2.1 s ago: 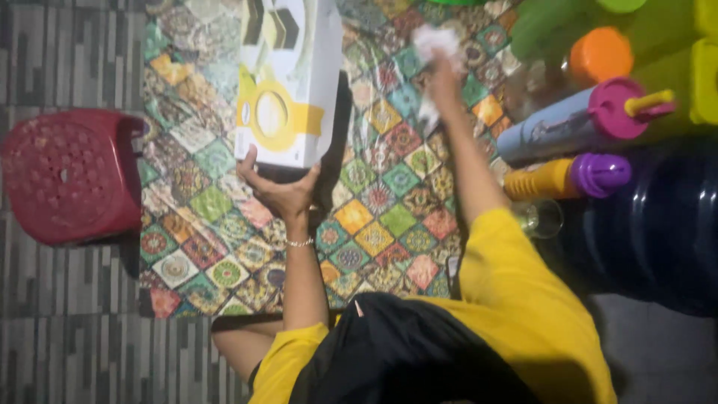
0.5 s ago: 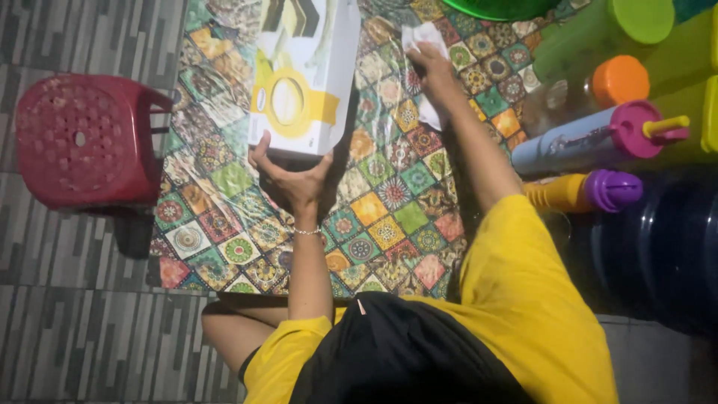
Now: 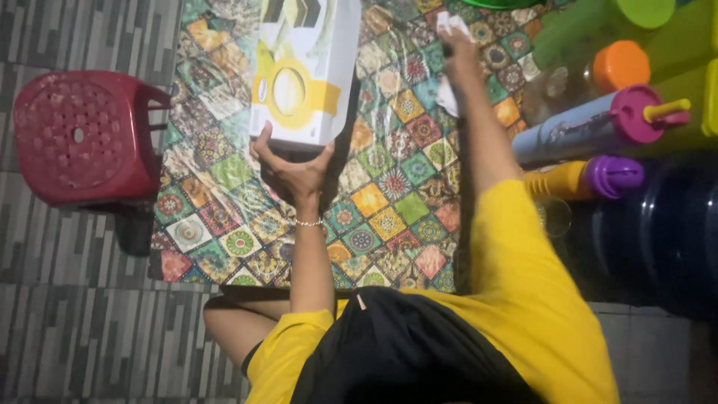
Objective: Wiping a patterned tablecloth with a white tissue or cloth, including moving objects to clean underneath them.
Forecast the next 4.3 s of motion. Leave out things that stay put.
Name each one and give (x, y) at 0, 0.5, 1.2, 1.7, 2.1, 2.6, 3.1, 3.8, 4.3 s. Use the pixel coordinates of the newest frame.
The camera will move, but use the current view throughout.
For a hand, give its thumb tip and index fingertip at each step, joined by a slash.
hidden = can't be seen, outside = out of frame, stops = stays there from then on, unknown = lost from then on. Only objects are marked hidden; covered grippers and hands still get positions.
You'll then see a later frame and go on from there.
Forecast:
white and yellow tissue box: (303, 56) (309, 68) (336, 67) (334, 76) (345, 83) (357, 88) (363, 89) (365, 91) (379, 95)
white wiping tissue: (452, 56) (488, 108) (492, 93) (475, 164) (450, 220) (463, 156) (468, 164) (474, 158) (473, 179)
left hand: (330, 141)/(266, 125) (332, 147)/(270, 128) (347, 153)/(293, 129) (346, 153)/(291, 131) (353, 155)/(301, 131) (358, 161)/(310, 132) (358, 163)/(315, 133) (362, 164)/(316, 134) (373, 168)/(327, 136)
right hand: (438, 58)/(430, 33) (488, 109)/(484, 76) (488, 93)/(503, 64) (474, 160)/(497, 133) (449, 216)/(467, 190) (464, 153)/(468, 124) (467, 160)/(475, 132) (475, 153)/(484, 124) (470, 177)/(479, 149)

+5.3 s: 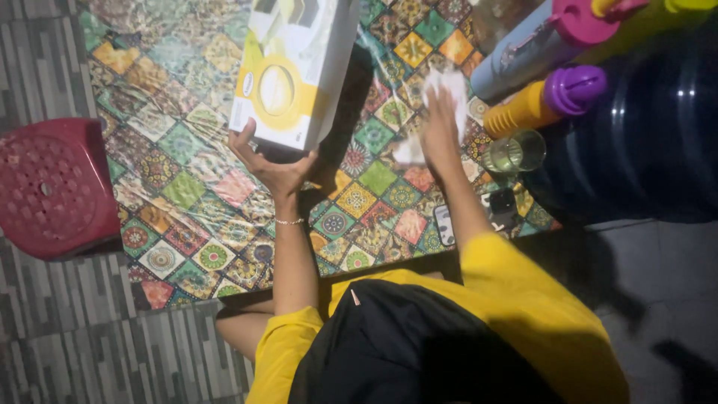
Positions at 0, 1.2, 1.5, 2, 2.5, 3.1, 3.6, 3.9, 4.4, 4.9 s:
white and yellow tissue box: (292, 58) (270, 62) (285, 61) (313, 58) (295, 65) (286, 64) (282, 71) (290, 72) (287, 75) (275, 79)
white wiping tissue: (436, 114) (438, 118) (432, 103) (427, 176) (423, 147) (427, 139) (425, 160) (413, 129) (416, 141) (411, 171)
right hand: (433, 120)/(429, 82) (431, 127)/(430, 88) (428, 106)/(419, 69) (417, 184)/(413, 148) (420, 147)/(414, 112) (417, 143)/(412, 107) (413, 167)/(409, 130) (406, 134)/(396, 97) (400, 151)/(396, 109) (404, 174)/(385, 139)

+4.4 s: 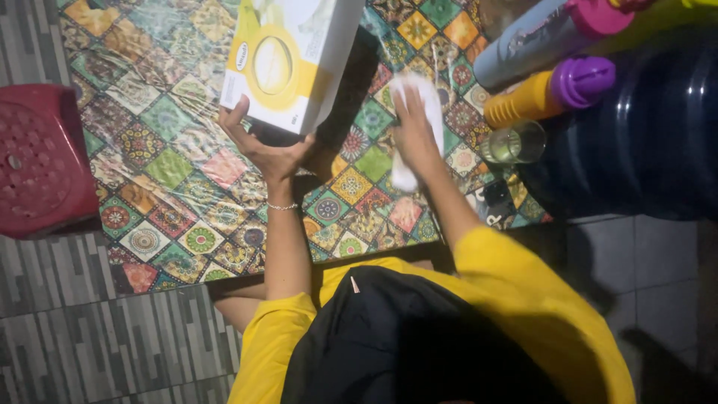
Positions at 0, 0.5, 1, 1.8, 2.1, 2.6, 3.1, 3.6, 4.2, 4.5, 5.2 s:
white and yellow tissue box: (288, 43) (268, 50) (282, 45) outside outside stops
white wiping tissue: (415, 126) (408, 157) (409, 146) (417, 144) (409, 108) (372, 176) (375, 163) (380, 161) (340, 129) (347, 181) (317, 152)
left hand: (312, 127)/(247, 101) (308, 126)/(237, 102) (311, 124)/(244, 98) (449, 34)/(407, 5) (350, 61)/(314, 33) (183, 119)/(155, 106) (111, 148)/(82, 149) (108, 149)/(74, 150) (103, 151)/(72, 152) (108, 153)/(79, 151) (108, 149)/(81, 150)
right hand: (398, 135)/(396, 90) (401, 160)/(384, 122) (398, 142)/(390, 109) (396, 138)/(406, 110) (408, 89)/(407, 55) (370, 170)/(356, 140) (364, 161)/(362, 123) (372, 160)/(366, 121) (337, 125)/(322, 90) (331, 166)/(318, 138) (295, 150)/(291, 120)

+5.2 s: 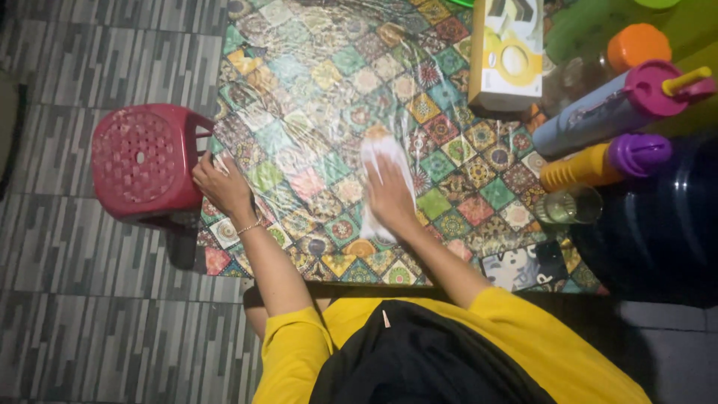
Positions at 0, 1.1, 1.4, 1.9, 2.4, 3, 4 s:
white wiping tissue: (385, 186) (351, 182) (322, 106) (357, 224) (281, 129) (295, 168) (286, 212)
left hand: (225, 156)/(206, 153) (226, 157)/(207, 153) (224, 154)/(207, 152) (227, 159)/(209, 155) (224, 159)/(205, 152) (214, 159)/(204, 156) (205, 158)/(197, 151)
right hand: (367, 182)/(369, 157) (334, 169)/(321, 154) (304, 96)/(293, 75) (336, 220)/(317, 203) (267, 125)/(249, 110) (282, 167)/(261, 153) (268, 219)/(245, 206)

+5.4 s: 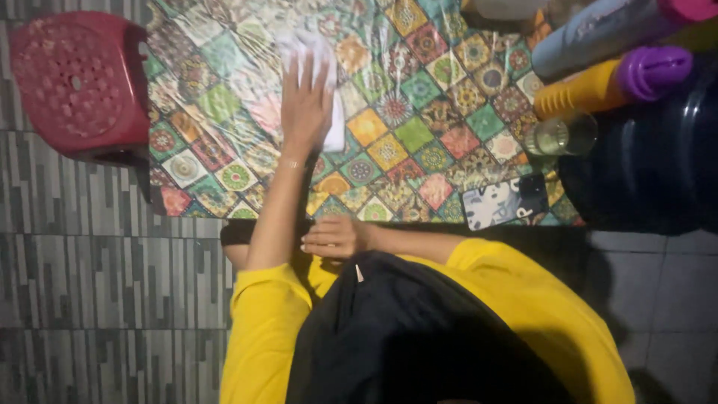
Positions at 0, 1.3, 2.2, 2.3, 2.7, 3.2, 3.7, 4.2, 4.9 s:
white wiping tissue: (313, 90) (429, 98) (438, 149) (439, 149) (447, 89) (475, 87) (470, 151) (486, 133) (483, 148)
left hand: (333, 98)/(323, 65) (458, 104)/(453, 72) (450, 157)/(464, 134) (454, 155)/(472, 134) (461, 87)/(471, 61) (492, 89)/(507, 63) (487, 158)/(511, 148) (496, 144)/(518, 125) (478, 167)/(501, 155)
right hand: (318, 247)/(308, 243) (425, 202)/(425, 188) (411, 212)/(409, 197) (412, 212)/(409, 198) (413, 213)/(410, 200) (414, 212)/(411, 200) (412, 214)/(411, 202) (432, 201)/(430, 193) (451, 144)/(469, 118)

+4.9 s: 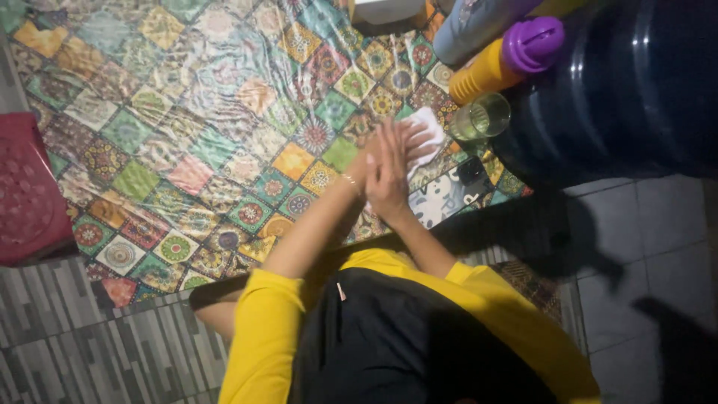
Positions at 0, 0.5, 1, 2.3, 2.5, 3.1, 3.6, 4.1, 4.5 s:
white wiping tissue: (413, 143) (360, 125) (394, 145) (333, 143) (328, 141) (330, 152) (312, 141) (277, 107) (312, 56)
left hand: (414, 162)/(432, 145) (369, 127)/(374, 107) (406, 162)/(416, 136) (336, 124)/(329, 97) (212, 115)/(208, 107) (104, 160)/(62, 151) (103, 161)/(59, 151) (100, 148)/(56, 136) (102, 154)/(60, 142)
right hand: (371, 155)/(378, 126) (372, 125)/(366, 103) (352, 113)/(340, 90) (349, 100)/(344, 71) (319, 131)/(321, 97) (331, 144)/(308, 124) (308, 136)/(281, 114) (258, 90)/(249, 79) (297, 49)/(292, 24)

